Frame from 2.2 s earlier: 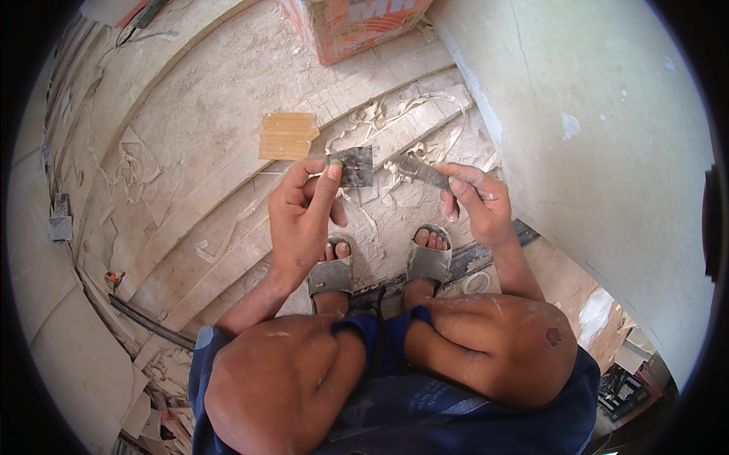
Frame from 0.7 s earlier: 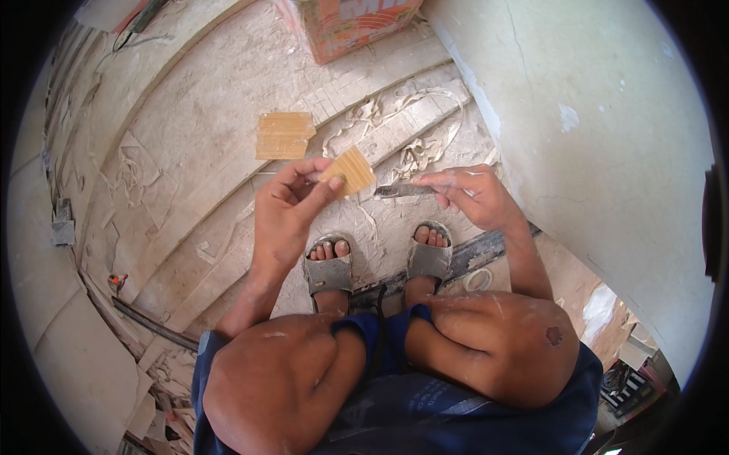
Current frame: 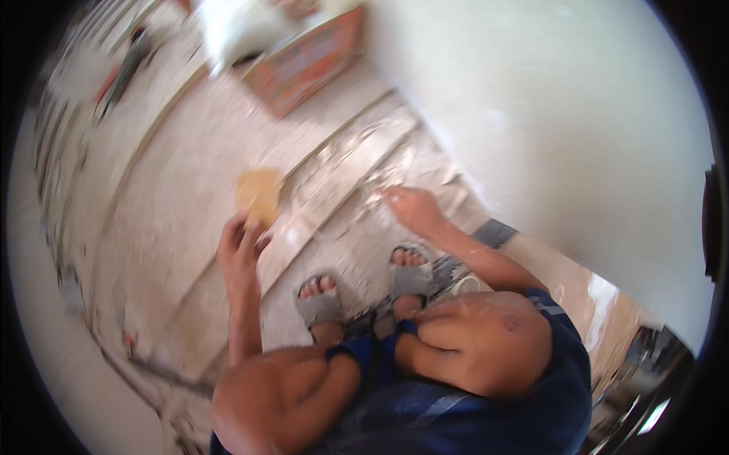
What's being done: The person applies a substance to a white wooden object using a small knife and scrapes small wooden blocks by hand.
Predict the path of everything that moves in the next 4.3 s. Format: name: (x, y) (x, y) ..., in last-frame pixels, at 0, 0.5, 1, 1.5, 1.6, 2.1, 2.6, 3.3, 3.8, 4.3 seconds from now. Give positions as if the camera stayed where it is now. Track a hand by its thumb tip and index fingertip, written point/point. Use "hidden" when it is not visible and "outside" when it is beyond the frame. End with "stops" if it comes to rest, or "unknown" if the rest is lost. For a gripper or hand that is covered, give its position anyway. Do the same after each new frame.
small metal knife: (382, 191) (413, 169) (427, 131) (431, 155) (439, 163) (626, 313) (646, 295) (670, 292) (676, 303) (682, 298)
small thin wooden square: (261, 212) (307, 113) (353, 98) (374, 102) (384, 106) (365, 149) (378, 175) (400, 190) (388, 184) (414, 198)
left hand: (253, 223)/(249, 213) (288, 121)/(287, 109) (338, 112)/(337, 101) (361, 110)/(361, 99) (371, 113)/(372, 102) (354, 157)/(356, 145) (364, 180)/(366, 168) (390, 192)/(395, 182) (377, 185)/(383, 178) (397, 199)/(407, 190)
right hand: (390, 202)/(376, 188) (425, 183)/(415, 168) (443, 152)/(435, 125) (454, 179)/(442, 153) (464, 186)/(450, 162) (619, 331)/(636, 296) (630, 338)/(637, 294) (654, 336)/(660, 288) (659, 345)/(669, 296) (663, 344)/(671, 291)

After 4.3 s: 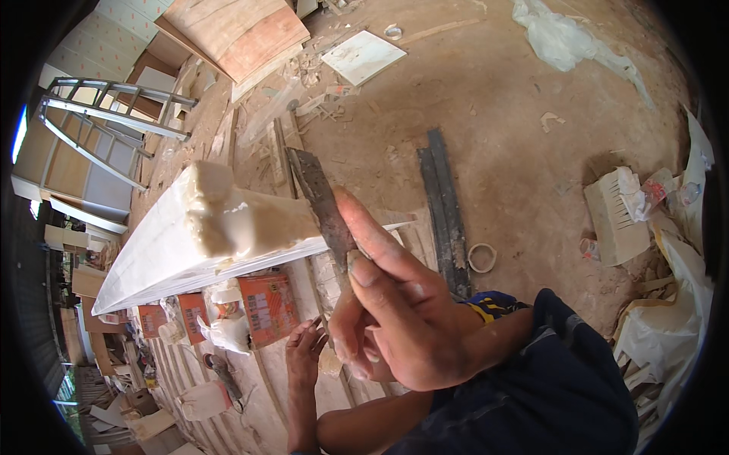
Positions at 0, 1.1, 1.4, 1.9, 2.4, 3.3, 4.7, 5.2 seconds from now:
small metal knife: (323, 209) (326, 198) (328, 202) (314, 204) (315, 215) (483, 158) (417, 225) (401, 230)
right hand: (369, 268)/(344, 202) (364, 263)/(341, 191) (364, 264)/(345, 192) (352, 268)/(331, 194) (358, 281)/(324, 211) (485, 193)/(467, 167) (460, 225)/(437, 219) (443, 217)/(423, 208)

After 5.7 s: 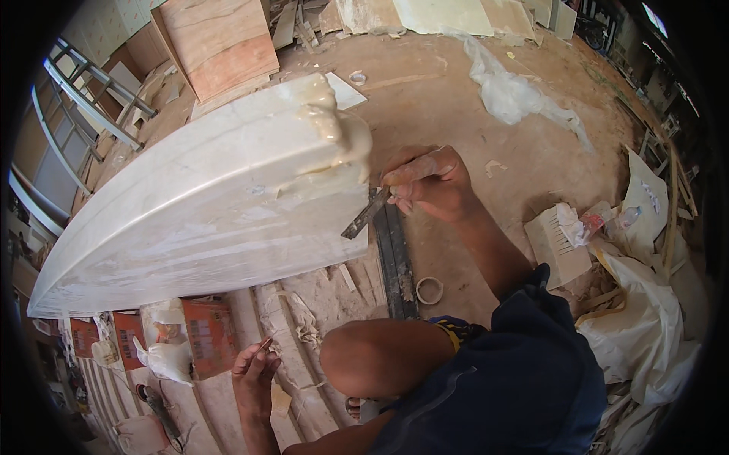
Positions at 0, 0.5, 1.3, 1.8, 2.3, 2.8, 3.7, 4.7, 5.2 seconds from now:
small metal knife: (368, 213) (364, 216) (364, 196) (369, 199) (395, 214) (351, 199) (347, 202) (424, 239) (440, 247)
small thin wooden square: (265, 345) (267, 343) (266, 344) (264, 345) (264, 344) (264, 345) (265, 342) (258, 343) (252, 356)
left hand: (260, 355)/(257, 347) (260, 354)/(258, 347) (259, 354)/(257, 348) (258, 354)/(256, 347) (257, 354)/(254, 347) (256, 355)/(253, 349) (256, 353)/(254, 345) (256, 354)/(250, 341) (257, 372)/(248, 354)
right hand: (402, 194)/(390, 180) (404, 200)/(390, 189) (410, 179)/(390, 165) (414, 176)/(398, 165) (411, 196)/(398, 191) (360, 167)/(345, 169) (358, 174)/(336, 174) (413, 146)/(392, 135) (446, 239)/(441, 249)

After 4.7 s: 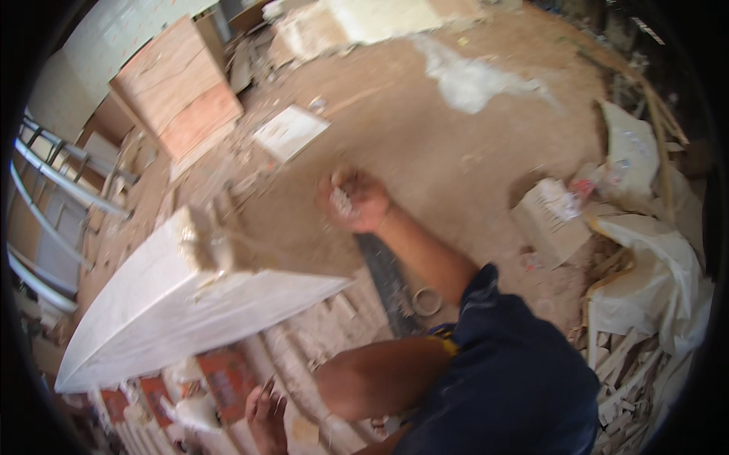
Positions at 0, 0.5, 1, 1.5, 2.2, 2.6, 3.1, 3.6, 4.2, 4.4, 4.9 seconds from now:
small metal knife: (399, 263) (422, 263) (325, 370) (306, 377) (316, 365) (296, 360) (287, 360) (320, 347) (304, 270) stops
small thin wooden square: (269, 387) (267, 398) (282, 425) (296, 439) (247, 440) (222, 406) (232, 394) (245, 394) stops
left hand: (269, 396)/(261, 386) (275, 412)/(264, 397) (285, 434)/(284, 427) (300, 448)/(299, 444) (245, 452)/(245, 442) (219, 418)/(219, 414) (230, 407)/(230, 404) (242, 405)/(241, 402) stops
right hand: (352, 188)/(330, 183) (425, 255)/(424, 265) (331, 366)/(328, 366) (324, 366)/(310, 372) (318, 357)/(328, 361) (304, 356)/(313, 360) (302, 353)/(299, 355) (355, 332)/(333, 325) (348, 248)/(331, 238) (345, 245)/(327, 233) (345, 240)/(320, 231)

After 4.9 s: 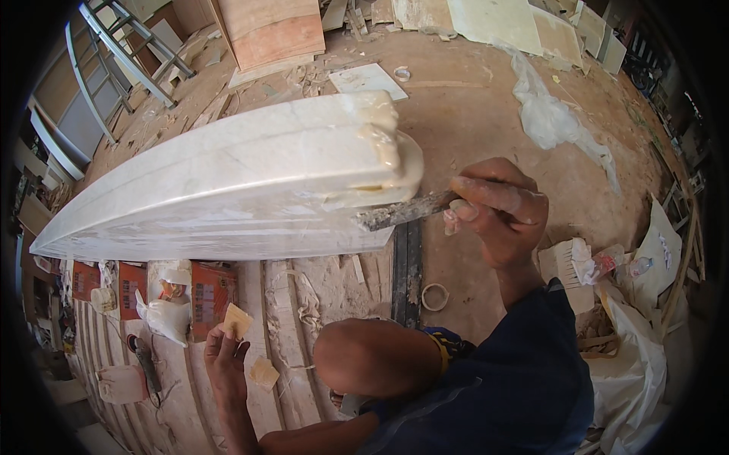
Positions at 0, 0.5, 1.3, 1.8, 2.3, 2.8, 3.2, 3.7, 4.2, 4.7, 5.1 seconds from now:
right hand: (460, 204)/(453, 185) (464, 200)/(456, 185) (459, 208)/(453, 186) (457, 209)/(451, 187) (452, 211)/(444, 189) (451, 216)/(449, 189) (448, 217)/(445, 194) (457, 218)/(455, 197) (461, 216)/(454, 191) stops

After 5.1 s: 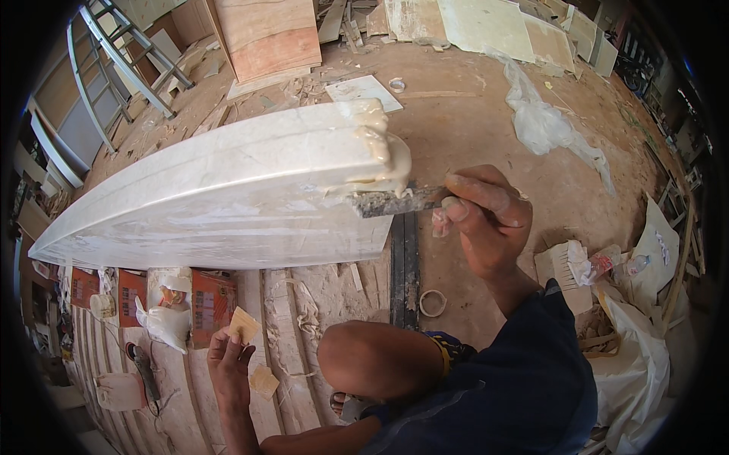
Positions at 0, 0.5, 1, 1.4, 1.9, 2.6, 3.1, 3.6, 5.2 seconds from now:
small metal knife: (401, 201) (402, 197) (405, 195) (405, 195) (398, 203) (427, 218) (420, 200) (429, 197) (393, 179)
small thin wooden square: (245, 324) (246, 324) (245, 324) (245, 324) (246, 324) (246, 323) (246, 322) (246, 324) (271, 327)
left hand: (235, 336)/(233, 332) (234, 336)/(233, 333) (234, 337)/(232, 333) (234, 336)/(233, 333) (235, 336)/(234, 332) (234, 337)/(235, 332) (234, 335)/(235, 332) (235, 337)/(235, 332) (263, 335)/(263, 333)
right hand: (453, 211)/(445, 187) (455, 205)/(448, 180) (454, 206)/(449, 184) (457, 205)/(453, 190) (445, 215)/(451, 197) (457, 228)/(468, 206) (456, 209)/(464, 191) (472, 202)/(469, 184) (412, 164)/(399, 153)

